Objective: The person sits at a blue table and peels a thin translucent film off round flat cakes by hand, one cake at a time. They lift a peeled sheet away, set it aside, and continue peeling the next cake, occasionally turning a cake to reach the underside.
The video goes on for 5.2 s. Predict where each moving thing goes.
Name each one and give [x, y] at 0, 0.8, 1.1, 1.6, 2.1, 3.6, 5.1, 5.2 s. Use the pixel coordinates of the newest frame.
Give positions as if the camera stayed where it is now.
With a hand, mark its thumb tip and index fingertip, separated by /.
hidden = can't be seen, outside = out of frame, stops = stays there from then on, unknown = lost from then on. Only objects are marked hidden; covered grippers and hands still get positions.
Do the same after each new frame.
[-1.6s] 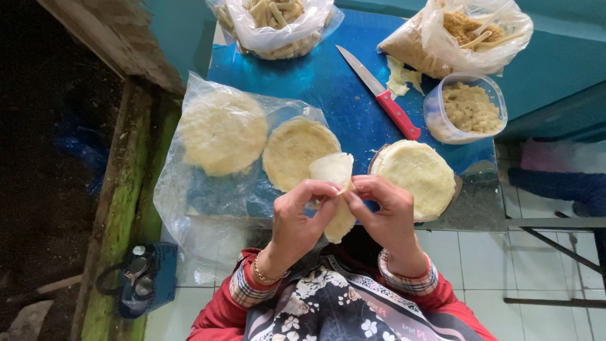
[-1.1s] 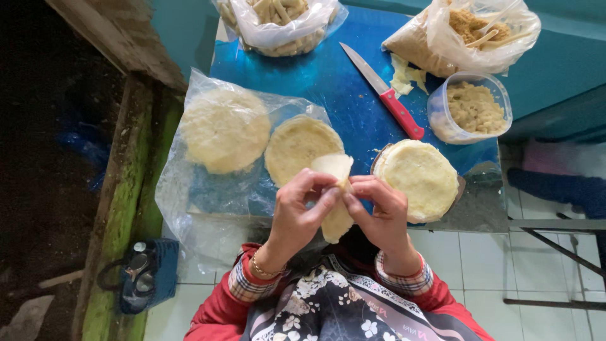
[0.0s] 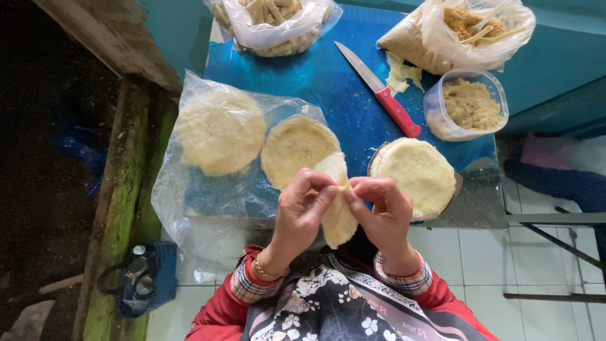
thin round pale yellow pastry sheet: [338, 197] [345, 196] [345, 195] [342, 197] [344, 198] [350, 186] [341, 180] [341, 179]
left hand: [333, 187]/[333, 185] [338, 195]/[336, 190] [342, 198]/[339, 192] [339, 195]/[333, 187] [338, 185]/[333, 172] [322, 199]/[327, 178] [338, 205]/[332, 183] [337, 207]/[333, 182]
right hand: [349, 195]/[359, 186] [360, 197]/[370, 186] [349, 204]/[359, 182] [355, 195]/[357, 191] [355, 199]/[351, 191] [397, 185]/[413, 169] [352, 198]/[353, 192] [354, 193]/[356, 187]

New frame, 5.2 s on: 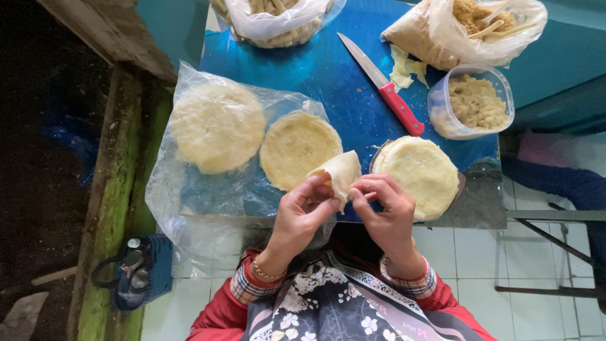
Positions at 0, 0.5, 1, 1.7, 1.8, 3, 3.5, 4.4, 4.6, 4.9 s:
thin round pale yellow pastry sheet: [340, 175] [339, 178] [341, 179] [342, 185] [342, 189] [332, 182] [334, 201] [331, 204] [332, 198] [334, 200]
left hand: [336, 203]/[331, 177] [334, 204]/[331, 178] [333, 202]/[334, 177] [341, 198]/[341, 190] [339, 194]/[338, 187] [333, 202]/[333, 196] [328, 201]/[324, 197] [331, 197]/[330, 193] [329, 191]/[333, 187] [325, 190]/[325, 186]
right hand: [353, 189]/[355, 183] [349, 193]/[354, 185] [352, 191]/[355, 186] [348, 199]/[355, 193] [348, 192]/[357, 190] [345, 197]/[352, 195] [341, 200]/[350, 197] [345, 203]/[346, 190] [332, 211]/[338, 197] [346, 200]/[347, 199]

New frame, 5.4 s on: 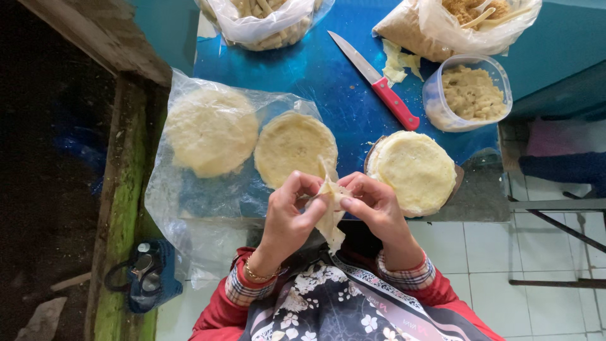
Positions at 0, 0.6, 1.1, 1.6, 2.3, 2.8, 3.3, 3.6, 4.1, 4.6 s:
thin round pale yellow pastry sheet: [329, 204] [325, 208] [321, 200] [296, 207] [311, 164] [299, 170] [297, 171] [290, 174] [298, 171] [301, 177]
left hand: [322, 195]/[316, 190] [322, 196]/[320, 187] [317, 190]/[318, 179] [279, 180]/[286, 170] [266, 166]/[283, 149] [282, 177]/[283, 152] [284, 193]/[282, 154] [318, 211]/[296, 175] [313, 189]/[309, 187] [312, 196]/[315, 187]
right hand: [345, 201]/[344, 201] [341, 205]/[342, 200] [315, 223]/[320, 211] [351, 197]/[327, 179] [364, 162]/[360, 158] [311, 215]/[319, 194] [328, 177]/[327, 178] [326, 177]/[324, 178] [313, 200]/[324, 178] [332, 187]/[333, 180]

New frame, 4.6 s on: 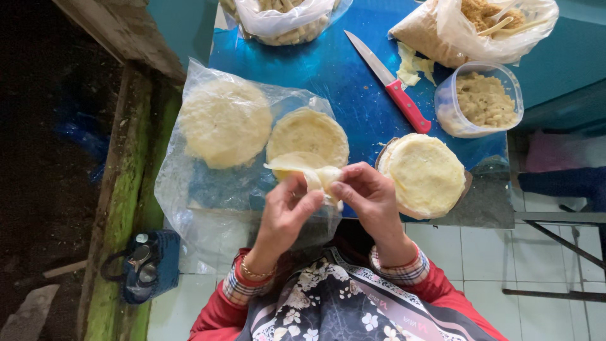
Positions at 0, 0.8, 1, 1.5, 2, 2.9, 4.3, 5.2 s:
thin round pale yellow pastry sheet: [308, 174] [305, 177] [303, 178] [305, 178] [307, 179] [309, 189] [314, 184] [309, 189]
left hand: [318, 194]/[321, 185] [317, 198]/[313, 194] [325, 202]/[327, 198] [320, 199]/[330, 199] [317, 202]/[326, 197] [307, 203]/[313, 188] [324, 208]/[322, 192] [318, 203]/[323, 194]
right hand: [338, 187]/[339, 180] [339, 192]/[337, 195] [334, 195]/[333, 197] [338, 195]/[335, 199] [347, 182]/[339, 187] [340, 200]/[336, 188] [330, 202]/[335, 194] [335, 197]/[340, 190]

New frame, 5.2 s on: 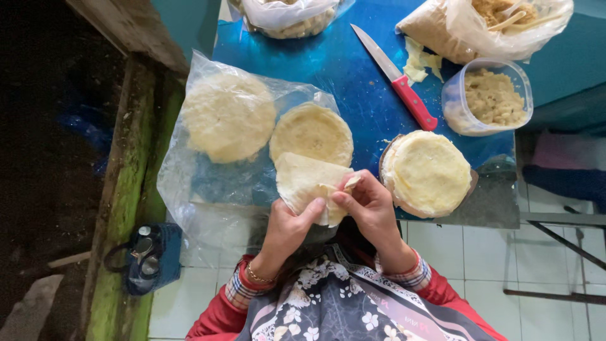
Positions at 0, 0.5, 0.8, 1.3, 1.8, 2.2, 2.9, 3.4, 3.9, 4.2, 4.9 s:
thin round pale yellow pastry sheet: [312, 186] [309, 174] [312, 177] [320, 177] [328, 192] [321, 195] [325, 189] [322, 188] [323, 192] [331, 201] [346, 192]
left hand: [321, 199]/[326, 190] [326, 212]/[333, 200] [329, 215]/[327, 212] [322, 220]/[326, 217] [331, 240]/[339, 228] [330, 215]/[331, 197] [326, 197]/[327, 174] [321, 205]/[320, 173] [303, 214]/[314, 176] [309, 193]/[314, 191] [318, 199]/[325, 202]
right hand: [338, 194]/[343, 187] [340, 191]/[340, 181] [339, 190]/[340, 183] [350, 173]/[350, 169] [355, 187]/[350, 183] [372, 212]/[372, 203] [350, 199]/[355, 186] [352, 188]/[353, 178] [364, 187]/[360, 185] [368, 174]/[370, 169] [362, 181]/[362, 176]

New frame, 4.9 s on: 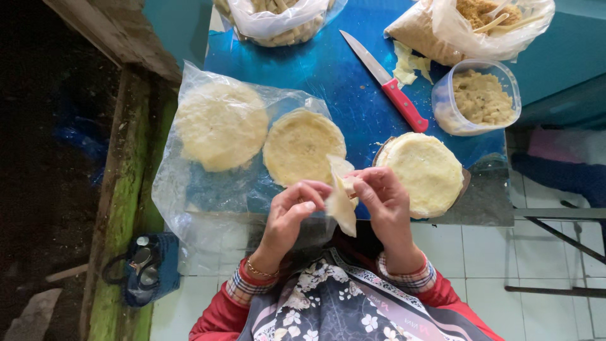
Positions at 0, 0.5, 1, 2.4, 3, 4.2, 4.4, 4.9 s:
thin round pale yellow pastry sheet: [341, 195] [331, 194] [332, 204] [331, 197] [336, 198] [335, 211] [335, 208] [340, 201]
left hand: [313, 204]/[320, 206] [316, 192]/[315, 191] [322, 205]/[317, 202] [330, 205]/[327, 199] [333, 205]/[326, 202] [321, 203]/[314, 194] [322, 209]/[319, 184] [316, 195]/[318, 192]
right hand: [356, 184]/[356, 179] [356, 192]/[352, 187] [342, 201]/[348, 200] [343, 203]/[339, 196] [336, 199]/[344, 188] [342, 193]/[350, 187] [343, 196]/[355, 193] [358, 187]/[358, 175]

